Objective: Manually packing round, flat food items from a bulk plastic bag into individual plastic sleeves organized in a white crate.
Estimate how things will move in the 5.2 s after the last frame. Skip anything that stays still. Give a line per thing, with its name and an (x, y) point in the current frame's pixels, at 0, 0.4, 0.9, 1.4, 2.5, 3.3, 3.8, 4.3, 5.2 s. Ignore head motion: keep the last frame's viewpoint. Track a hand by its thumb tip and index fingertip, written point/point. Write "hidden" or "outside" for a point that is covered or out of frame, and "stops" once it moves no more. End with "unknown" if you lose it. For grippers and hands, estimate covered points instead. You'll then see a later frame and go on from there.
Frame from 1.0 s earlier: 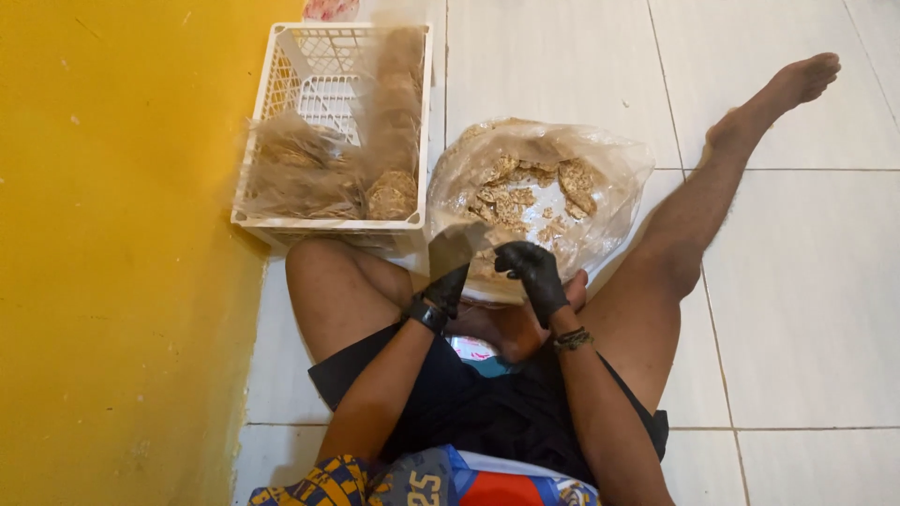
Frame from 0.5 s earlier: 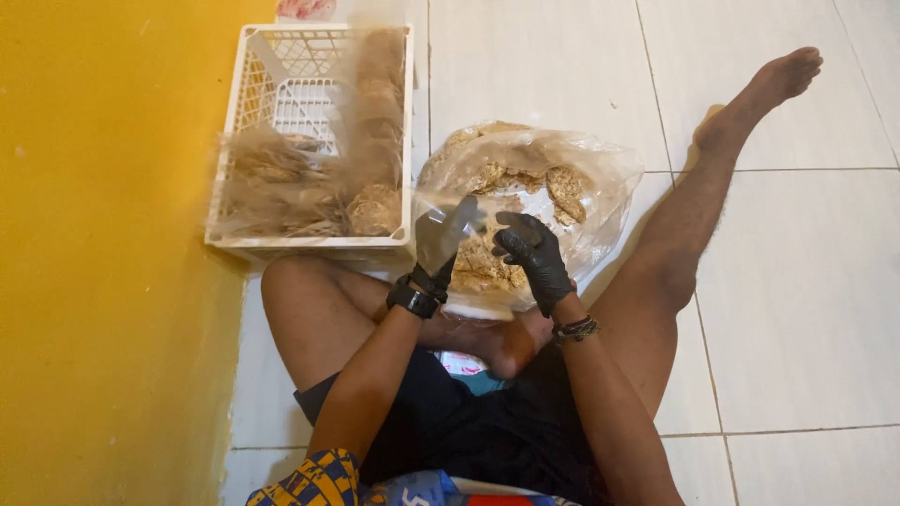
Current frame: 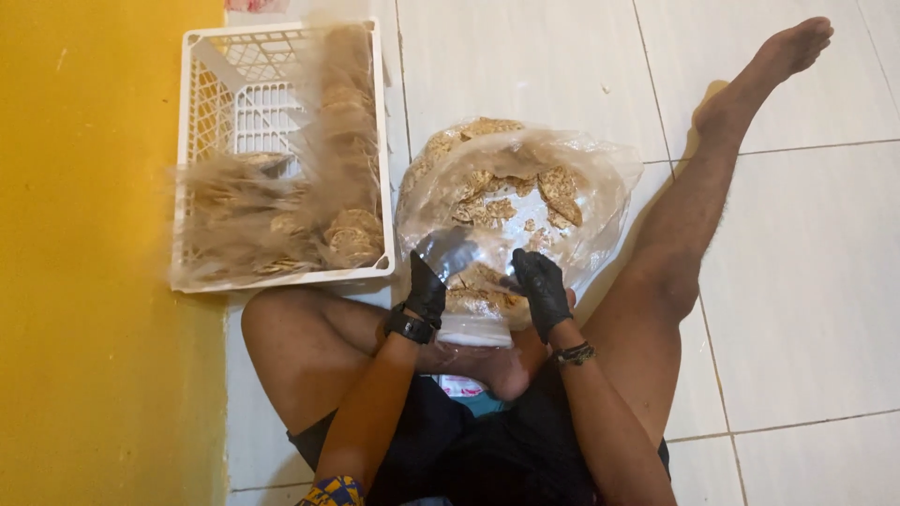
small clear plastic sleeve: (470, 253) (471, 262) (470, 246) (480, 254) (502, 263) (510, 271) (500, 281) (488, 274) (495, 302)
left hand: (418, 242)/(434, 235) (461, 237)/(458, 270) (441, 238)/(448, 233) (454, 223)/(465, 227) (483, 233)/(487, 231) (505, 273)/(507, 265) (474, 260)/(488, 251) (484, 265)/(481, 263) (476, 273)/(484, 268)
right hand: (532, 263)/(525, 258) (502, 261)/(508, 241) (496, 262)/(501, 243) (497, 234)/(504, 246) (550, 262)/(546, 238) (538, 261)/(536, 251) (517, 263)/(520, 279) (535, 246)/(487, 240) (534, 269)/(494, 243)

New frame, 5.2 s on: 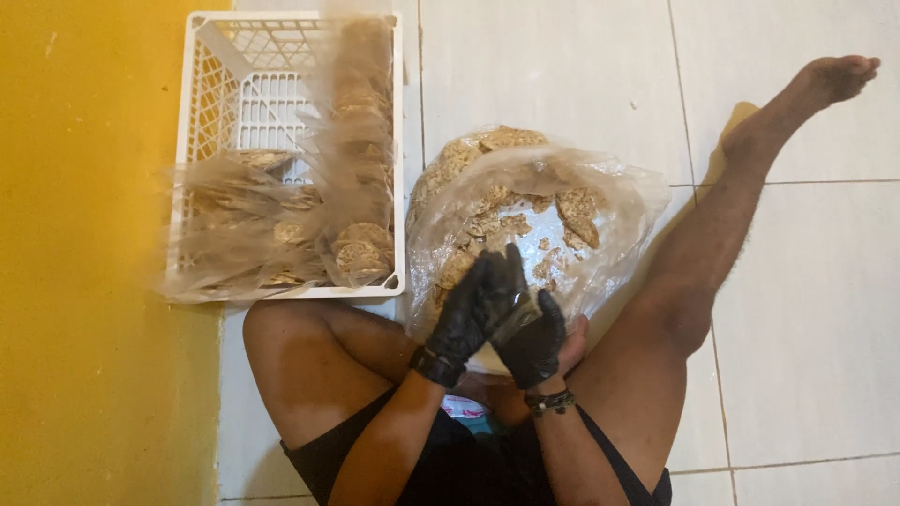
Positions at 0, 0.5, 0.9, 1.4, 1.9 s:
small clear plastic sleeve: (509, 309) (494, 301) (491, 295) (471, 257) (478, 261)
left hand: (487, 274)/(495, 267) (486, 272)/(497, 270) (466, 285)/(452, 262) (414, 233)/(464, 232) (405, 236)/(456, 229)
right hand: (558, 285)/(514, 249) (579, 303)/(490, 268) (518, 306)/(524, 294) (526, 220)/(531, 220) (502, 249)/(514, 243)

